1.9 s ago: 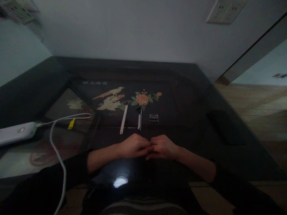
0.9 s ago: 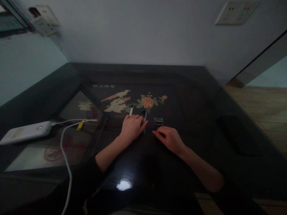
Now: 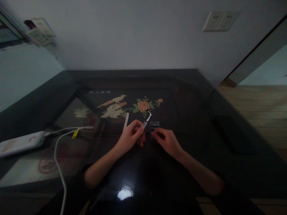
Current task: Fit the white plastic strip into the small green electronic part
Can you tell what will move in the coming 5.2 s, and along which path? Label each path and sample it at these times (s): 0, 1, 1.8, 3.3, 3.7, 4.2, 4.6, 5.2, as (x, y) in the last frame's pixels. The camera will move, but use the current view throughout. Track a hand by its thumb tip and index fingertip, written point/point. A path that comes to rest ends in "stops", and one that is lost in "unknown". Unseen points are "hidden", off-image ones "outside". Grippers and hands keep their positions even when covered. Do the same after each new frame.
silver and black razor handle: (146, 123) (152, 136) (145, 133) (148, 131) (148, 130) (148, 130) (145, 130) (143, 129)
razor cartridge with green strip: (149, 112) (160, 134) (156, 129) (157, 129) (157, 129) (157, 130) (159, 130) (159, 128)
left hand: (145, 125)/(143, 129) (150, 140)/(151, 132) (145, 137)/(150, 128) (143, 135)/(152, 127) (142, 135)/(151, 127) (142, 136)/(150, 127) (143, 134)/(148, 126) (144, 132)/(147, 126)
right hand: (151, 133)/(152, 138) (155, 135)/(151, 132) (152, 132)/(153, 129) (154, 132)/(153, 127) (155, 133)/(153, 127) (154, 137)/(155, 127) stops

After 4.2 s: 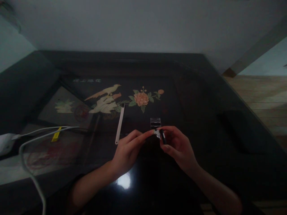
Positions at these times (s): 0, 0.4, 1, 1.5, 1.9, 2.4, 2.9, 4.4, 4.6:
silver and black razor handle: (150, 136) (145, 134) (142, 132) (142, 130) (141, 125) stops
razor cartridge with green strip: (163, 137) (165, 135) (164, 132) (165, 132) (165, 132) (164, 133) (164, 133) (150, 141) (150, 139)
left hand: (141, 141)/(153, 131) (142, 138)/(149, 128) (144, 136)/(148, 127) (142, 132)/(146, 127) (142, 128)/(145, 126) (142, 129)/(145, 127) (142, 129)/(145, 126) (152, 143)/(152, 142) (151, 142)/(152, 138)
right hand: (158, 146)/(159, 131) (159, 141)/(159, 129) (160, 138)/(160, 127) (160, 137)/(161, 127) (160, 139)/(160, 128) (159, 139)/(159, 128) (159, 140)/(158, 129) (152, 137)/(155, 144) (154, 136)/(157, 143)

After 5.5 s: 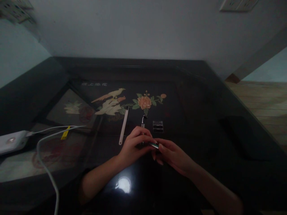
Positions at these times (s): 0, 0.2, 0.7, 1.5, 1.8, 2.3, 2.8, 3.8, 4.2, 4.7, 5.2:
razor cartridge with green strip: (154, 145) (154, 145) (157, 143) (167, 131) (169, 129) (169, 127) (171, 127) (168, 125) (170, 128) stops
slim white plastic cleaning brush: (124, 126) (124, 126) (124, 126) (126, 117) (136, 118) (152, 132) (157, 131) (161, 135) (156, 131) (154, 135) (155, 136)
left hand: (156, 147)/(156, 143) (156, 148)/(156, 144) (154, 144)/(154, 135) (124, 122)/(120, 125) (137, 123)/(137, 124) (148, 144)/(149, 127) (148, 147)/(155, 132) (150, 154)/(158, 136) (147, 147)/(154, 131) (151, 148)/(154, 131) (153, 149)/(155, 131)
right hand: (157, 144)/(149, 148) (157, 145)/(149, 146) (160, 144)/(150, 142) (173, 132)/(161, 130) (173, 130)/(163, 129) (173, 128)/(164, 128) (172, 129)/(164, 126) (171, 130)/(164, 123) (171, 131)/(164, 126) (172, 130)/(165, 126) (173, 129)/(166, 126)

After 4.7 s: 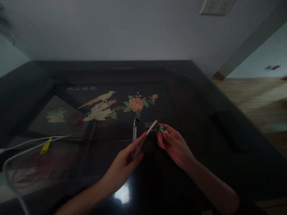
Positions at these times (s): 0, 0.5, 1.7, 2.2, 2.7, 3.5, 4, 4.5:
slim white plastic cleaning brush: (145, 138) (146, 139) (154, 140) (149, 135) (153, 139) (152, 139) (152, 139) (149, 135)
left hand: (143, 153)/(146, 134) (145, 153)/(147, 134) (144, 160)/(152, 141) (140, 151)/(147, 136) (143, 157)/(152, 140) (144, 159)/(150, 139) (143, 159)/(150, 138) (143, 160)/(148, 135)

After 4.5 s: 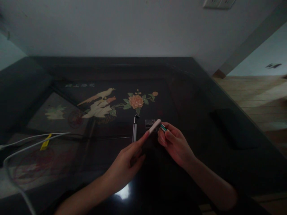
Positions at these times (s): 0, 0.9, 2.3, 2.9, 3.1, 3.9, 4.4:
slim white plastic cleaning brush: (149, 132) (150, 133) (149, 132) (153, 137) (152, 135) (152, 137) (151, 135)
left hand: (142, 156)/(148, 132) (142, 154)/(148, 132) (142, 156)/(146, 132) (144, 159)/(151, 136) (143, 157)/(149, 134) (144, 162)/(150, 136) (143, 158)/(149, 134)

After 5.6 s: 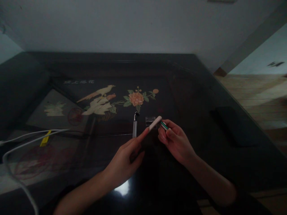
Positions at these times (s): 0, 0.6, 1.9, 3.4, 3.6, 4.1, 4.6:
slim white plastic cleaning brush: (149, 129) (154, 135) (154, 136) (149, 130) (150, 130) (154, 135) (149, 129)
left hand: (142, 153)/(147, 129) (145, 159)/(152, 133) (143, 158)/(151, 134) (141, 151)/(147, 129) (141, 152)/(148, 130) (143, 157)/(152, 134) (141, 152)/(147, 129)

